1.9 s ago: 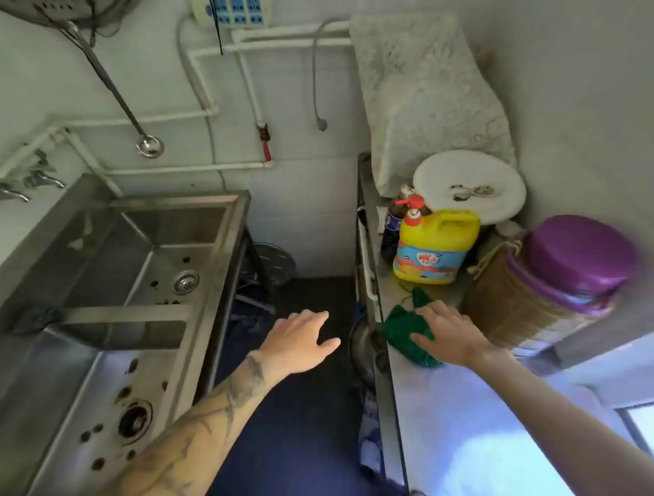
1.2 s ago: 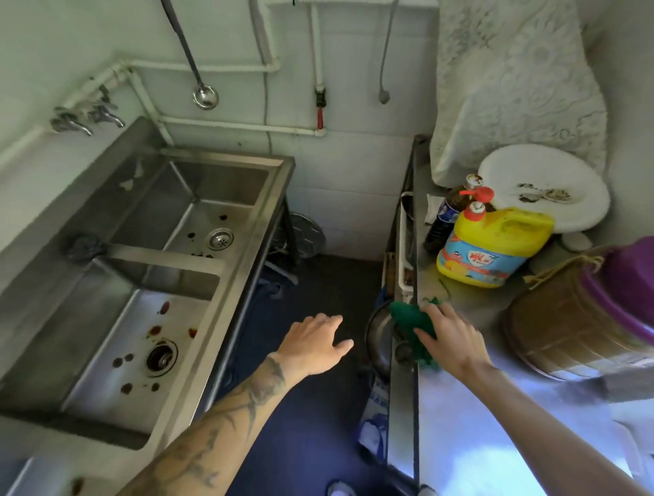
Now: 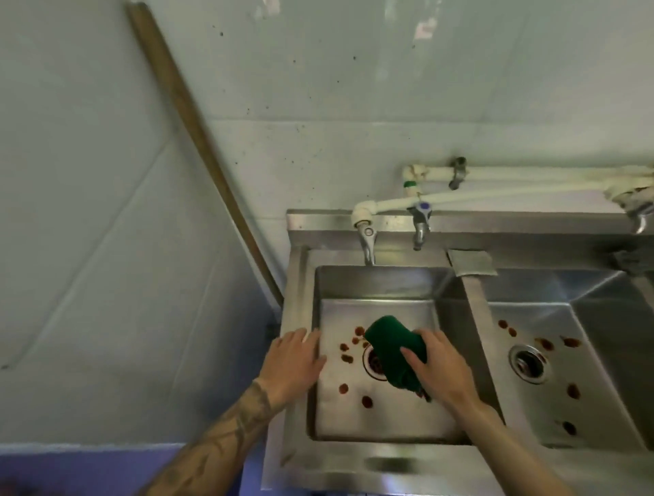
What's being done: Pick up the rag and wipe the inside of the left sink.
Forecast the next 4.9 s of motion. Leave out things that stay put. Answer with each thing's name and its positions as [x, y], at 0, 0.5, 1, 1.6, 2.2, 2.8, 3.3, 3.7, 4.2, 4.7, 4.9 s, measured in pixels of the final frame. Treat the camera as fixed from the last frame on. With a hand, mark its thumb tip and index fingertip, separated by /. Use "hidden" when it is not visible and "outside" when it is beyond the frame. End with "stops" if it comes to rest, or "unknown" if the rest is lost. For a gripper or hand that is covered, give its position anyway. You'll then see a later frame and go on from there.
green rag: [396, 351] [358, 317] [332, 320] [342, 321] [345, 325] [343, 324] [339, 344] [339, 345] [340, 335] [347, 324] [339, 346]
left hand: [326, 351]/[318, 331] [322, 323]/[312, 304] [315, 324]/[308, 307] stops
right hand: [402, 348]/[408, 336] [360, 315]/[366, 310] [334, 321]/[338, 307] [333, 327]/[341, 314] [342, 329]/[344, 318] [337, 327]/[341, 317] [332, 353]/[330, 339] [332, 353]/[330, 340] [339, 341]/[337, 328] [343, 327]/[348, 317] [332, 359]/[330, 343]

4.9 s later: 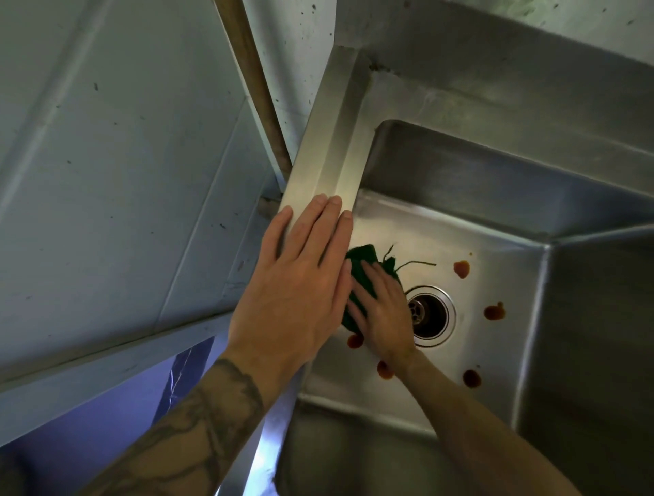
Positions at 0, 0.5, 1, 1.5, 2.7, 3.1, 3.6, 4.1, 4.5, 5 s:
green rag: [366, 280] [365, 291] [367, 282] [372, 279] [365, 303] [352, 318] [358, 314] [369, 336] [356, 318] [343, 335]
left hand: [346, 258]/[336, 209] [345, 258]/[339, 209] [339, 275]/[331, 229] [320, 322]/[315, 269] stops
right hand: [349, 296]/[352, 270] [355, 306]/[357, 279] [363, 291]/[366, 266] [362, 287]/[370, 263] [364, 312]/[368, 286] [349, 332]/[350, 304] [355, 329]/[355, 301] [369, 356]/[364, 326] [351, 333]/[353, 305] [338, 360]/[332, 331]

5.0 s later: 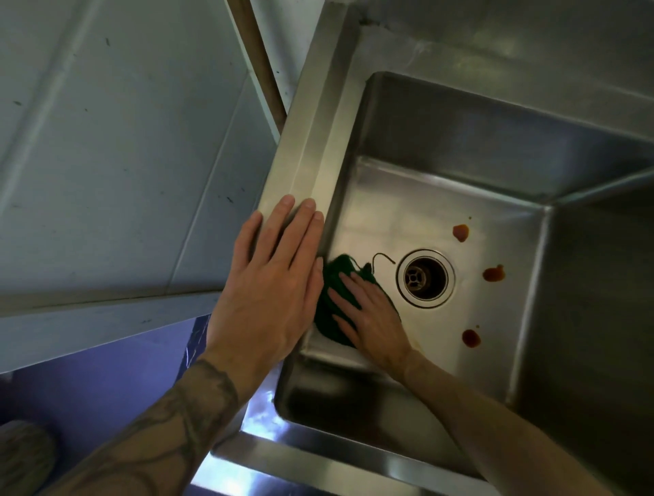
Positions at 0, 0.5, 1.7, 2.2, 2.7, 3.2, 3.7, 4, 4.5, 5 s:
green rag: [343, 296] [359, 298] [401, 330] [415, 320] [433, 328] [466, 322] [476, 321] [485, 311] [486, 313] [477, 324]
right hand: [338, 319]/[333, 292] [354, 320]/[350, 290] [402, 353]/[393, 321] [412, 340]/[409, 305] [432, 352]/[429, 315] [462, 336]/[470, 307] [468, 335]/[485, 310] [473, 320]/[491, 299] [472, 324]/[492, 303] [463, 334]/[486, 312]

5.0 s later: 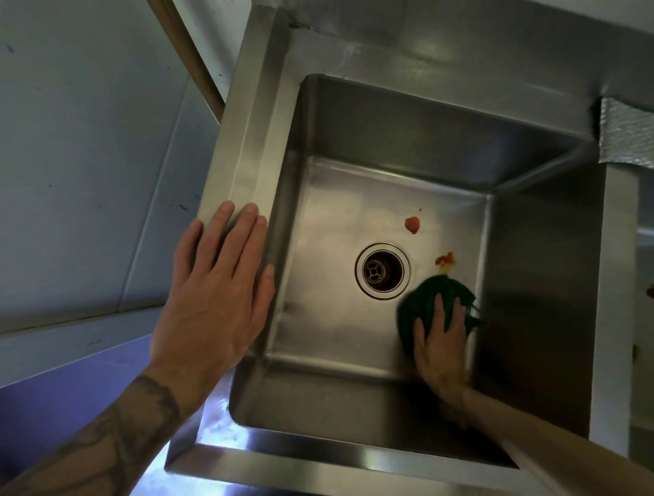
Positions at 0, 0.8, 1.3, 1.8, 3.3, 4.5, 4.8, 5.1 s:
green rag: [433, 310] [421, 275] [443, 276] [452, 249] [389, 214] [426, 224] [369, 242] [370, 284]
right hand: [421, 320]/[441, 297] [411, 289]/[421, 265] [433, 291]/[445, 270] [437, 255]/[454, 241] [382, 229]/[386, 208] [417, 236]/[426, 218] [361, 258]/[361, 235] [378, 314]/[362, 288]

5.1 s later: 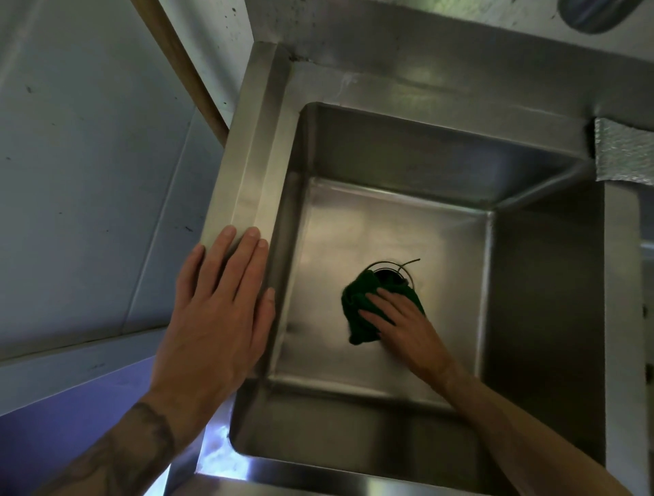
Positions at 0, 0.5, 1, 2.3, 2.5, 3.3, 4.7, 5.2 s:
green rag: [374, 304] [404, 293] [395, 257] [305, 200] [308, 173] [305, 178] [289, 257] [285, 270]
left hand: [265, 288]/[252, 241] [266, 287]/[252, 239] [265, 287]/[253, 239] [255, 282]/[255, 241] [256, 281]/[254, 242] stops
right hand: [383, 333]/[366, 308] [411, 320]/[412, 294] [393, 262]/[404, 243] [304, 171]/[307, 166] [304, 150]/[314, 139] [303, 158]/[299, 158] [291, 232]/[288, 229] [282, 251]/[281, 241]

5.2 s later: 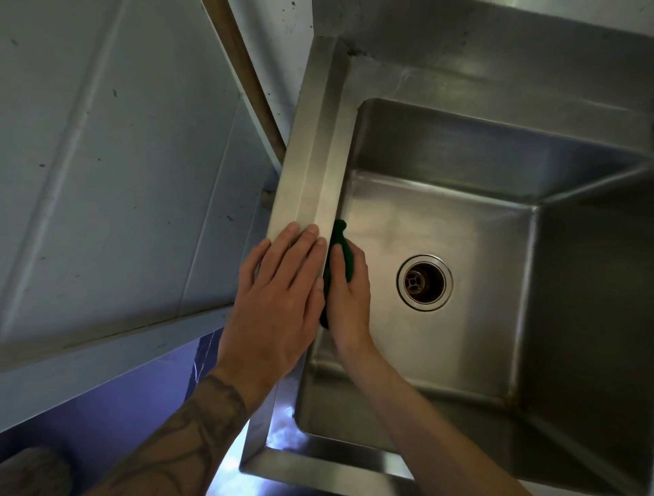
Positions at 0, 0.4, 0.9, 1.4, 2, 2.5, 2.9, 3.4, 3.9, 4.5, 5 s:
green rag: [337, 266] [334, 280] [331, 299] [327, 309] [320, 364] [324, 379] [335, 391] [344, 403] [354, 401] [376, 399] [402, 414]
left hand: [319, 274]/[314, 238] [321, 276]/[315, 239] [321, 277]/[316, 239] [319, 278]/[315, 237] [317, 277]/[317, 238] [318, 286]/[312, 254] [302, 379]/[287, 331] [301, 381]/[284, 331] [302, 379]/[287, 329] [308, 380]/[286, 334] [342, 408]/[308, 371]
right hand: [336, 248]/[333, 238] [331, 265]/[329, 255] [327, 278]/[326, 267] [323, 283]/[328, 279] [315, 322]/[318, 318] [315, 338]/[319, 331] [314, 377]/[314, 364] [320, 392]/[318, 382] [342, 396]/[336, 389] [369, 401]/[360, 390] [393, 414]/[382, 403]

